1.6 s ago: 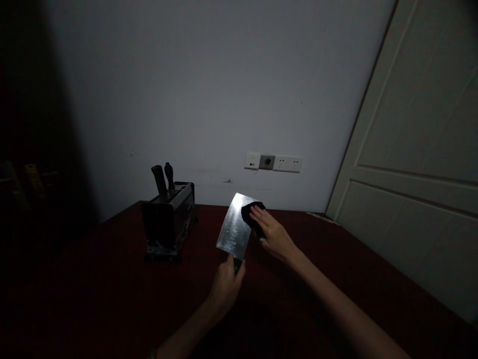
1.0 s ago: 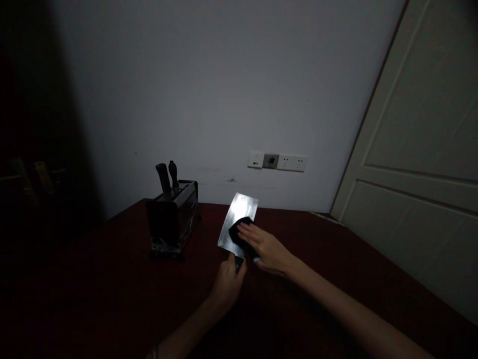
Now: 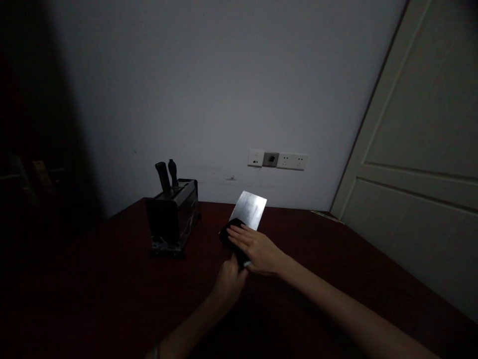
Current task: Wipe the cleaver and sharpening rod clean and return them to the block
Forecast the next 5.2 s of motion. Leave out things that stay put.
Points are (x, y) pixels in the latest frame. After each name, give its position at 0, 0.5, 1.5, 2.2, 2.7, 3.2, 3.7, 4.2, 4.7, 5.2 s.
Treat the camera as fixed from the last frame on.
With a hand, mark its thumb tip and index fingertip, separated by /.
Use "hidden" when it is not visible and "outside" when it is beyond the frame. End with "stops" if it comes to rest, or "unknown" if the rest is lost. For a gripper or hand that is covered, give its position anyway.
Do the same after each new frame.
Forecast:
steel cleaver with black handle: (243, 225) (245, 225) (241, 226) (225, 219) (229, 218) (240, 222) (239, 222) (246, 225) stops
black wiping cloth: (233, 237) (234, 238) (237, 237) (234, 234) (239, 231) (257, 193) (254, 197) (250, 189) (253, 191) (253, 216)
left hand: (247, 264)/(244, 255) (247, 263)/(245, 258) (244, 262)/(242, 256) (236, 246)/(232, 241) (242, 247)/(240, 242) (249, 250)/(246, 249) (249, 252)/(244, 249) stops
right hand: (248, 254)/(230, 232) (250, 254)/(231, 233) (252, 254)/(234, 233) (253, 250)/(230, 236) (256, 246)/(235, 229) (266, 214)/(250, 195) (264, 219)/(247, 199) (260, 212)/(242, 194) (263, 214)/(247, 195) (270, 238)/(247, 218)

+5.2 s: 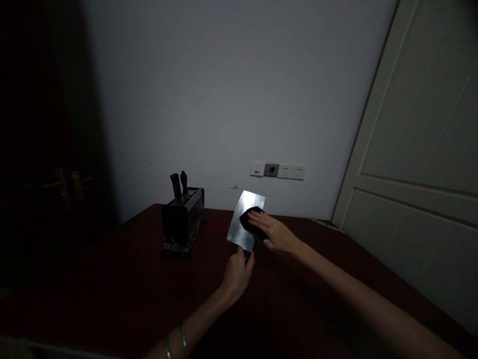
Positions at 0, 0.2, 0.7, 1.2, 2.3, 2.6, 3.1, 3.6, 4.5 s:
black wiping cloth: (252, 220) (267, 199) (254, 216) (256, 215) (246, 227) (252, 241) stops
right hand: (268, 241)/(248, 222) (275, 219)/(260, 199) (268, 235)/(250, 217) (266, 231)/(250, 213) (261, 242)/(242, 227) (266, 262)/(245, 244) (261, 259)/(245, 247) (257, 259)/(244, 250) (253, 254)/(245, 250)

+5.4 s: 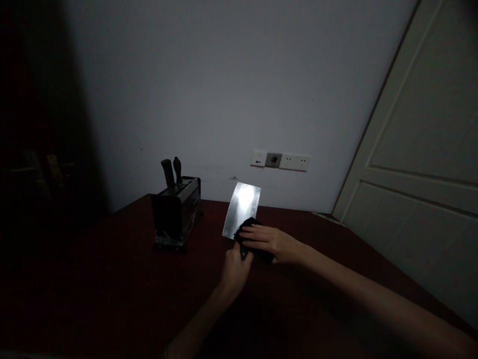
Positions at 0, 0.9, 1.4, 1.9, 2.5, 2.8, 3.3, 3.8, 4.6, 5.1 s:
steel cleaver with black handle: (240, 219) (238, 229) (241, 229) (250, 230) (253, 229) (254, 226) (257, 226) (261, 222) (258, 216) (258, 217)
black wiping cloth: (252, 236) (279, 218) (279, 212) (280, 196) (269, 187) (268, 183) (266, 181) (268, 181) (254, 227) (253, 229)
left hand: (249, 252)/(248, 243) (240, 235)/(242, 245) (241, 243)/(239, 249) (250, 257)/(246, 255) (248, 262)/(244, 259) (245, 259)/(241, 257) (257, 254)/(259, 251) (254, 244)/(253, 252) stops
right hand: (261, 259)/(242, 246) (280, 221)/(272, 210) (278, 217)/(272, 207) (279, 195)/(272, 193) (265, 183)/(266, 190) (262, 180)/(265, 187) (261, 180)/(262, 185) (266, 179)/(260, 178) (265, 243)/(244, 234) (263, 246)/(243, 238)

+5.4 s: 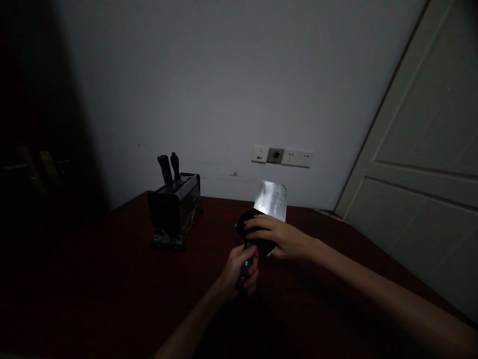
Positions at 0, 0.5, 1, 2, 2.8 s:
black wiping cloth: (255, 230) (256, 230) (260, 231) (258, 229) (280, 206)
right hand: (265, 247)/(245, 240) (266, 247)/(247, 241) (271, 249)/(252, 243) (267, 246)/(251, 242) (290, 220)/(272, 211)

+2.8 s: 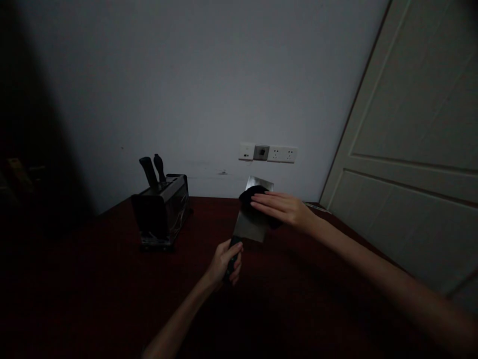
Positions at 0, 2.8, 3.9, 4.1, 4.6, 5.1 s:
steel cleaver with black handle: (250, 221) (234, 172) (228, 165) (227, 160) (219, 140) (156, 122)
black wiping cloth: (258, 201) (274, 257) stops
right hand: (269, 213)/(252, 207) (222, 167)/(233, 152) (224, 152)/(229, 143) (224, 144)/(228, 138) (246, 141)/(238, 143) (223, 238)/(223, 231)

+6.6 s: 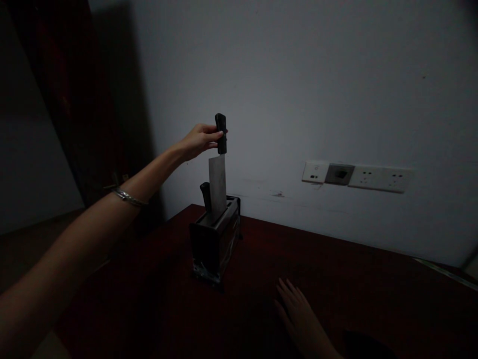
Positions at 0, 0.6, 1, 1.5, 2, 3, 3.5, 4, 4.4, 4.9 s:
steel cleaver with black handle: (218, 172) (218, 174) (221, 182) (222, 196) (224, 192) (222, 200) stops
left hand: (223, 135)/(228, 134) (223, 139)/(228, 137) (227, 152)/(230, 150) (229, 175)/(229, 170) (225, 186)/(225, 180) (223, 199)/(228, 190) (222, 199)/(228, 191) unknown
right hand: (276, 306)/(275, 287) (276, 308)/(275, 288) (282, 297)/(276, 286) (315, 263)/(306, 264) (325, 267)/(316, 269) (324, 270)/(316, 269) (323, 272)/(316, 270) stops

